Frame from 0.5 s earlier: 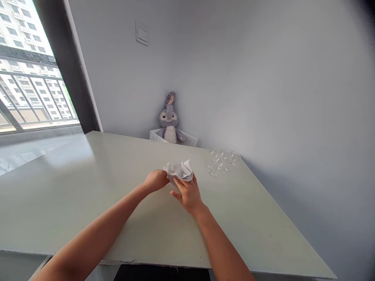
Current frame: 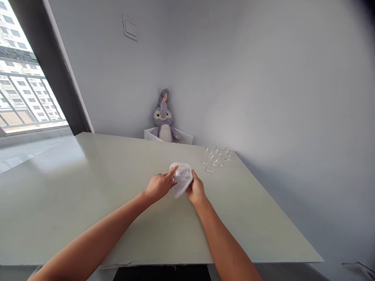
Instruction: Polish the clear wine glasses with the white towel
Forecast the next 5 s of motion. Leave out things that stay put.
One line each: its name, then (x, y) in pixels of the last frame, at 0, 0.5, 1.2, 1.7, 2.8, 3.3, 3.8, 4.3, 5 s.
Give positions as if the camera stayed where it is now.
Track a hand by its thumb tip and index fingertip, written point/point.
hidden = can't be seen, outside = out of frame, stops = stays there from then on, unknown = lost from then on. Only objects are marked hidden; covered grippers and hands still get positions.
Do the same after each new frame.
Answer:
white towel: (182, 178) (179, 183) (178, 172) (178, 177) (163, 191) (165, 190) (165, 190) (165, 190) (191, 186)
clear wine glass: (179, 176) (182, 173) (160, 168) (166, 169) (192, 173) (230, 168) (221, 162) (218, 163) (218, 163)
right hand: (193, 169)/(186, 172) (175, 178)/(172, 178) (180, 180)/(173, 176) (185, 174)/(180, 176) (186, 174)/(184, 176) (223, 172)/(221, 176) (218, 166)/(217, 169) (192, 180)/(191, 181) (191, 195)/(196, 194)

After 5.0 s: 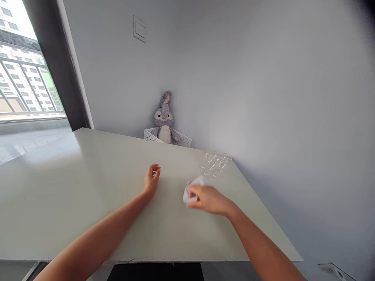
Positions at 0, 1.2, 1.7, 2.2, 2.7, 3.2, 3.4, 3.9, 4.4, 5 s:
white towel: (193, 190) (170, 158) (104, 169) (126, 190) (207, 205) (251, 205) (227, 215) (193, 229) (182, 215) (182, 215)
clear wine glass: (207, 168) (207, 168) (207, 168) (207, 168) (207, 168) (207, 168) (207, 168) (208, 172) (190, 173) (162, 163)
clear wine glass: hidden hidden hidden hidden hidden hidden hidden (206, 160) (206, 160) (198, 162)
left hand: (159, 169)/(159, 166) (191, 231)/(183, 226) unknown
right hand: (192, 198)/(196, 197) (161, 160)/(167, 154) (88, 179)/(96, 165) (115, 207)/(117, 188) (201, 216)/(200, 198) (239, 200)/(245, 199) (218, 213)/(221, 206) (209, 174)/(210, 170) (195, 176)/(194, 169) (194, 169)/(191, 164)

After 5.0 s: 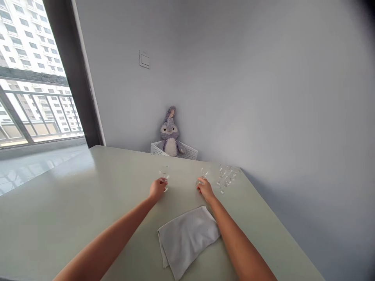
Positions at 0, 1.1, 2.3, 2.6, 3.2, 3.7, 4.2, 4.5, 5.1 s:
clear wine glass: (224, 183) (226, 188) (189, 189) (175, 191) (170, 192) (128, 180) (125, 177) stops
clear wine glass: (165, 178) (136, 163) stops
clear wine glass: (203, 176) (170, 185) (129, 170) stops
clear wine glass: (223, 173) (223, 173) (223, 173) (223, 173) (212, 177) (176, 187) (173, 189) (166, 190) (166, 190)
left hand: (167, 183)/(167, 181) (170, 191)/(170, 190) (134, 179)/(131, 174) (157, 202)/(159, 189) (171, 197)/(172, 194) (132, 183)/(131, 180) (126, 187)/(121, 181) (154, 205)/(156, 189) (155, 202)/(159, 190)
right hand: (199, 184)/(196, 178) (225, 195)/(230, 190) (185, 194)/(184, 192) (185, 197)/(183, 189) (207, 179)/(209, 177) (174, 193)/(173, 190) (171, 198)/(170, 192) (179, 194)/(176, 189) (224, 179)/(227, 177)

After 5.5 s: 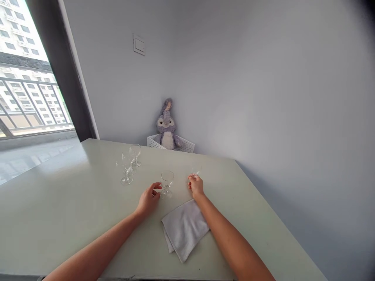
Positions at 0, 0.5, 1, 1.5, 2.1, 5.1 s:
white towel: (185, 229) (185, 229) (185, 229) (185, 229) (185, 229) (246, 186)
clear wine glass: (167, 182) (168, 183) (128, 184) (120, 183) stops
clear wine glass: (193, 176) (188, 177) (187, 177) (186, 178) (184, 179) (114, 198)
left hand: (158, 194)/(161, 185) (171, 190)/(171, 187) (136, 187)/(135, 185) (128, 185)/(126, 183) (119, 197)/(116, 195) unknown
right hand: (190, 176)/(190, 176) (184, 180)/(183, 178) (182, 180)/(182, 179) (182, 180)/(181, 179) (180, 183)/(179, 180) (239, 183)/(241, 179)

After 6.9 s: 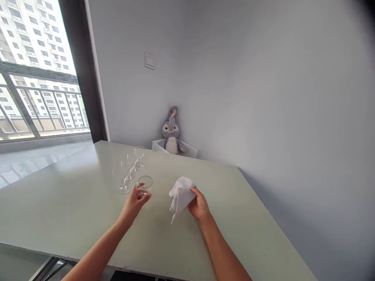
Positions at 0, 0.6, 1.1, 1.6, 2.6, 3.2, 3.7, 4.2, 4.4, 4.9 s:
white towel: (182, 196) (200, 196) (174, 205) (181, 202) (183, 201) (186, 194) (185, 187) (191, 193) (186, 190) (180, 201)
clear wine glass: (144, 187) (172, 182) (170, 186) (175, 186) (179, 192) (173, 195) (175, 189) (188, 194) (185, 188) (181, 185)
left hand: (150, 192)/(145, 185) (171, 185)/(169, 176) (171, 189)/(173, 180) (176, 190)/(182, 184) (176, 196)/(177, 196) (177, 195)/(171, 202) (172, 189)/(169, 194) (182, 200)/(184, 191) (179, 193)/(181, 184) (179, 189)/(181, 182)
right hand: (191, 188)/(190, 187) (211, 184)/(204, 183) (177, 196)/(173, 190) (189, 189)/(183, 194) (186, 197)/(182, 198) (185, 201)/(183, 200) (181, 200)/(180, 188) (197, 186)/(193, 189) (190, 188)/(185, 186) (181, 193)/(178, 196)

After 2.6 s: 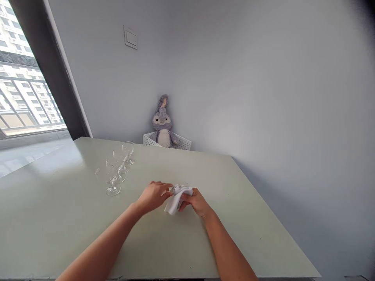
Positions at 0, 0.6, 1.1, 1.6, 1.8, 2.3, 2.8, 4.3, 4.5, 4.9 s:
white towel: (178, 199) (181, 191) (180, 184) (187, 189) (181, 186) (175, 199) (172, 192) (172, 210) stops
clear wine glass: (174, 190) (168, 194) (170, 186) (183, 190) (180, 184) (176, 182) (161, 183) (205, 166) (220, 164) (225, 163)
left hand: (171, 194)/(172, 193) (172, 194)/(166, 201) (166, 187)/(163, 191) (178, 197)/(179, 187) (174, 190)/(175, 181) (174, 187)/(176, 178) (166, 178)/(163, 175) (178, 201)/(180, 191) (178, 200)/(180, 191) (176, 197)/(179, 191)
right hand: (182, 195)/(177, 196) (181, 199)/(179, 198) (177, 198)/(175, 185) (192, 181)/(188, 185) (186, 184)/(180, 183) (176, 191)/(173, 194) (172, 197)/(169, 189) (199, 170)/(198, 173) (215, 167)/(214, 171) (220, 167)/(219, 170)

